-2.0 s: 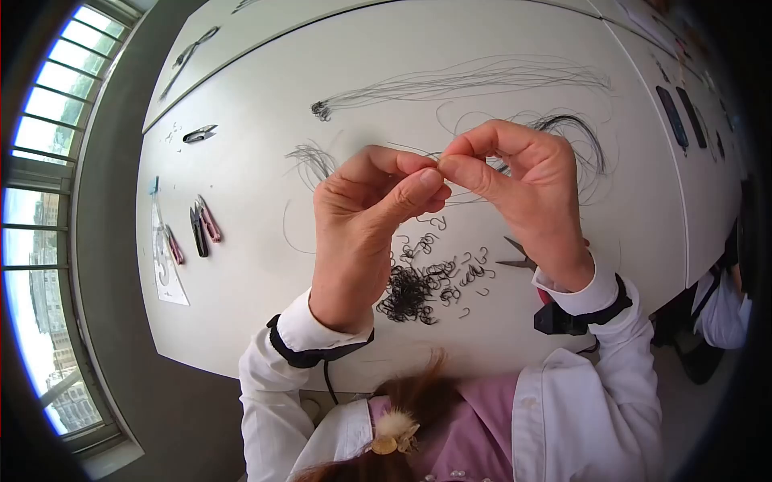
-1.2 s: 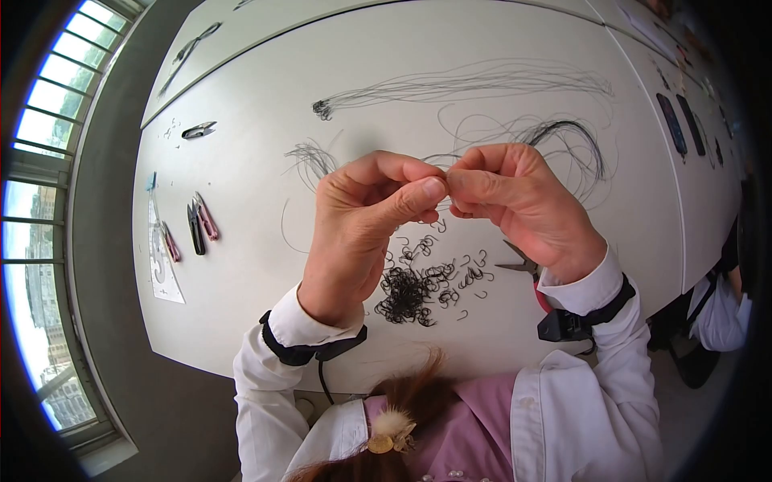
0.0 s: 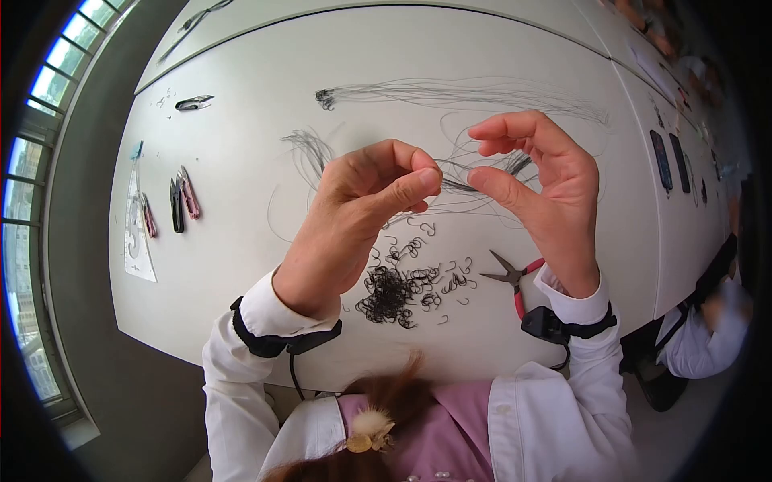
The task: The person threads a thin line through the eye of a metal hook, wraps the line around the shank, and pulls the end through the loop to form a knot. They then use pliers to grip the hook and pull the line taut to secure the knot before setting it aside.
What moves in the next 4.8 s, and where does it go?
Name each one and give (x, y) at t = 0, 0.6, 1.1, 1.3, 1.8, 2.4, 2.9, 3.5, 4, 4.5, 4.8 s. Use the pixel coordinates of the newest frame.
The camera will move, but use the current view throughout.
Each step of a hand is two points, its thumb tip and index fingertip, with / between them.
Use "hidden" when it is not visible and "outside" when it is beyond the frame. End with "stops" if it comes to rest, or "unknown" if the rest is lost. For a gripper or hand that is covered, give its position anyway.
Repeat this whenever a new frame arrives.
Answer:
small black metal fishing hook: (442, 178) (458, 205) (459, 195) (460, 196) (460, 202) (457, 212) (453, 213) (432, 173) hidden hidden hidden
single thin dark fishing line: (456, 166) (462, 208) (464, 199) (464, 199) (475, 191) (462, 211) (459, 211) (466, 174) (460, 174) (522, 160) (499, 151)
left hand: (429, 167)/(430, 179) (454, 205)/(445, 208) (451, 197)/(452, 203) (452, 198)/(450, 205) (457, 205)/(455, 214) (449, 220)/(449, 209) (448, 222)/(434, 223) (430, 186)/(418, 194) (420, 185)/(405, 190) (396, 186)/(386, 199) (399, 194)/(392, 198)
right hand: (470, 178)/(478, 138) (471, 198)/(474, 190) (472, 187)/(477, 180) (465, 195)/(477, 183) (494, 180)/(503, 177) (483, 200)/(484, 200) (470, 209)/(476, 192) (505, 154)/(502, 131) (540, 111)/(496, 95) (650, 103)/(637, 85) (594, 97)/(577, 88)

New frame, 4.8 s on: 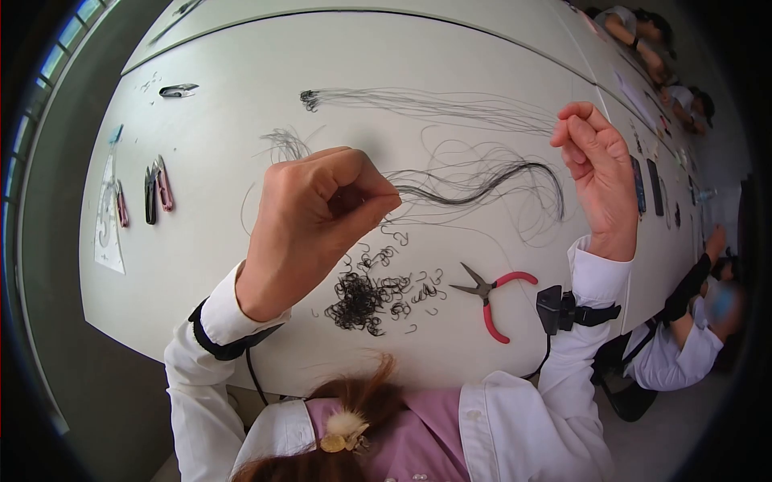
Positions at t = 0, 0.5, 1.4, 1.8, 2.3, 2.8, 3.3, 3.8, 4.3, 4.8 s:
small black metal fishing hook: hidden (408, 200) (413, 207) (415, 210) hidden hidden hidden (418, 211) (430, 252) (392, 192)
single thin dark fishing line: (480, 167) (431, 195) (425, 207) (422, 209) (415, 214) (419, 214) (422, 214) (425, 214) (449, 225) (400, 225)
right hand: (579, 122)/(562, 112) (471, 200)/(465, 174) (470, 225)/(444, 199) (465, 223)/(442, 193) (420, 232)/(421, 205) (426, 223)/(434, 220) (427, 219)/(437, 218) (440, 218)/(437, 202) (463, 207)/(466, 193) (424, 252)/(423, 243)

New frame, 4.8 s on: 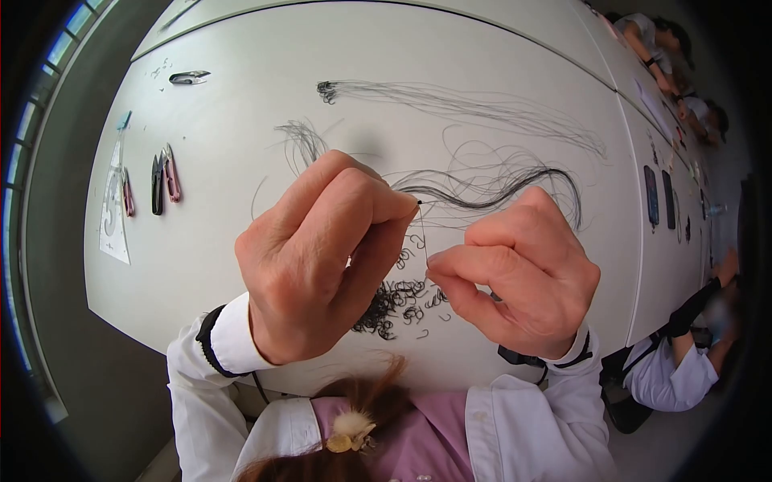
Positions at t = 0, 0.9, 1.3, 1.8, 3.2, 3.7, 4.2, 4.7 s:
small black metal fishing hook: (419, 202) (454, 263) (448, 245) (450, 244) (428, 221) (431, 225) stops
single thin dark fishing line: (425, 239) (436, 245) (471, 247) (453, 242) (450, 220) (428, 243) stops
left hand: (381, 213)/(388, 212) (423, 261)/(431, 261) (411, 250)/(420, 244) (412, 253)/(420, 249) (405, 235)/(399, 230) (412, 240)/(401, 236) (400, 241)/(401, 236) (396, 245)/(401, 240)
right hand: (447, 265)/(449, 260) (439, 234)/(447, 221) (452, 233)/(451, 208) (466, 249)/(471, 231) (465, 244)/(477, 223) (420, 271)/(430, 252) (454, 288)/(450, 258) (461, 294)/(458, 263)

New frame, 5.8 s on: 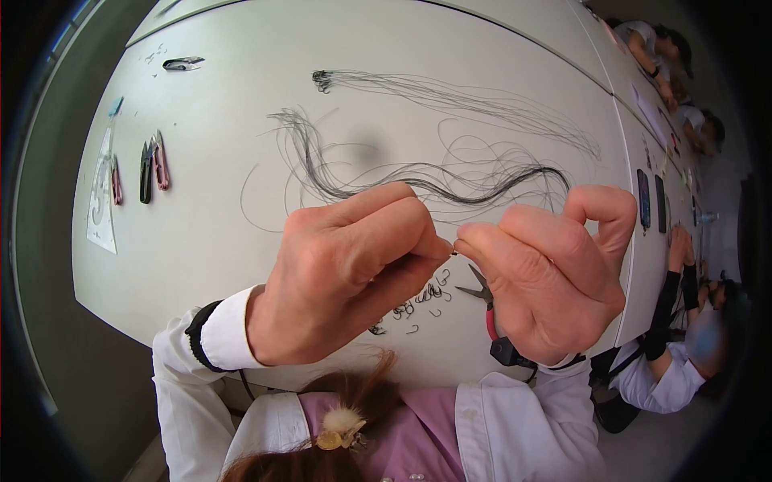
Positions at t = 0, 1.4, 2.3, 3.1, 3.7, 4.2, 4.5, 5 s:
small black metal fishing hook: (454, 253) (432, 234) (442, 237) (423, 217) (445, 240) (450, 244) (446, 243) (427, 227)
single thin dark fishing line: (456, 245) (441, 236) (447, 236) (428, 224) (446, 234) (450, 232) (446, 233) (439, 235)
left hand: (417, 259)/(414, 260) (402, 243)/(404, 238) (416, 251)/(415, 245) (407, 230)/(396, 227) (412, 246)/(407, 246) (413, 255)/(411, 253) (409, 251)/(408, 254) (403, 240)/(394, 236)
right hand: (480, 263)/(484, 229) (454, 256)/(452, 230) (460, 241)/(471, 227) (441, 254)/(441, 239) (473, 247)/(465, 233) (470, 224)/(475, 213) (449, 246)/(456, 229) (432, 237)/(433, 213)

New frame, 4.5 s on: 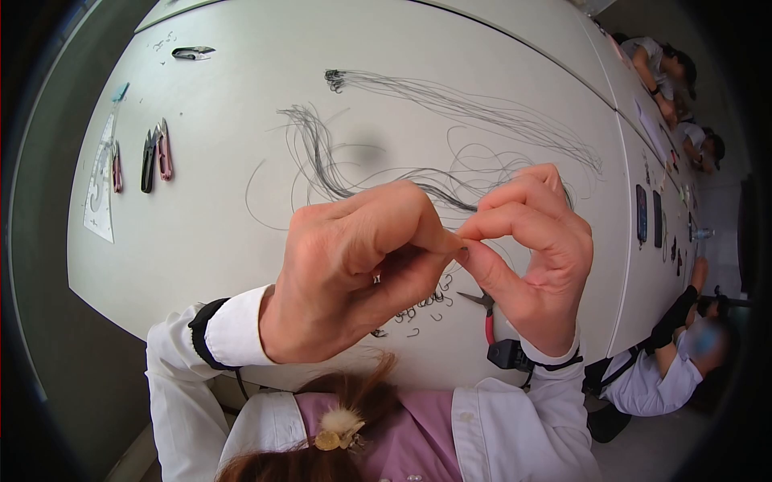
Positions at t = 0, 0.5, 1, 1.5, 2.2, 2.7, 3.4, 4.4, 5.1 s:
small black metal fishing hook: (463, 248) (445, 232) (447, 236) (456, 237) (452, 238) (445, 222) (459, 248) (461, 251) (441, 237)
single thin dark fishing line: (463, 239) (456, 241) (453, 236) (461, 236) (456, 237) (449, 227) (463, 242) hidden (456, 246)
left hand: (425, 255)/(426, 257) (420, 243)/(412, 239) (415, 245)/(413, 242) (431, 251)/(424, 244) (432, 249)/(424, 246) (441, 227)/(422, 231) (426, 252)/(431, 248) (431, 252)/(427, 251) (413, 244)/(408, 241)
right hand: (463, 251)/(472, 236) (446, 242)/(450, 219) (464, 251)/(473, 230) (475, 240)/(482, 229) (472, 245)/(479, 232) (442, 257)/(453, 238) (487, 263)/(479, 238) (439, 267)/(442, 256) (463, 264)/(474, 233)

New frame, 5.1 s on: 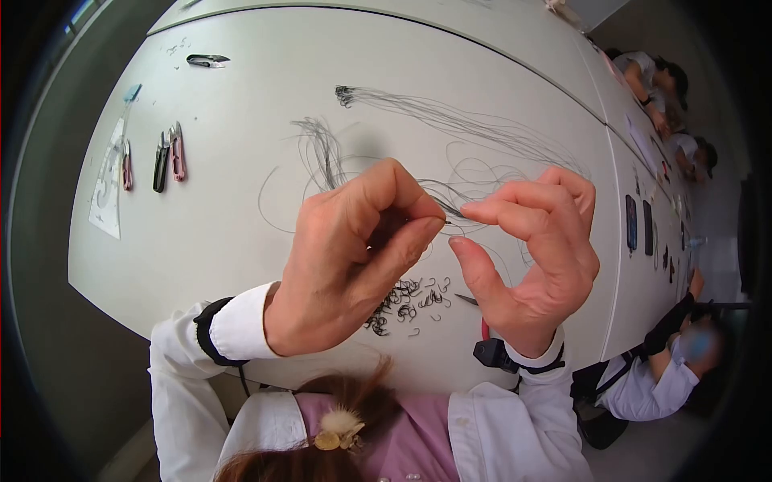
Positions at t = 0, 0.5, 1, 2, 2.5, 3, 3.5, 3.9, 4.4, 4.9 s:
small black metal fishing hook: (448, 222) (456, 241) (456, 255) (452, 257) (454, 259) (439, 232) (442, 227) (455, 245) (461, 258) (460, 259)
single thin dark fishing line: (460, 229) (459, 236) (460, 251) (455, 254) (469, 261) (434, 245) (432, 240) (452, 250) (459, 244) (457, 247)
left hand: (424, 227)/(419, 226) (433, 247)/(424, 243) (440, 266)/(429, 261) (433, 270)/(425, 261) (435, 267)/(424, 259) (425, 237)/(411, 237) (400, 228)/(411, 227) (408, 239)/(421, 243) (422, 250)/(430, 257) (420, 251)/(430, 256)
right hand: (466, 246)/(475, 216) (474, 247)/(476, 237) (475, 259)/(477, 255) (474, 262)/(473, 256) (468, 267)/(483, 237) (409, 289)/(424, 262) (448, 269)/(444, 272) (469, 276)/(456, 269) (466, 239)/(483, 225) (455, 256)/(462, 251)

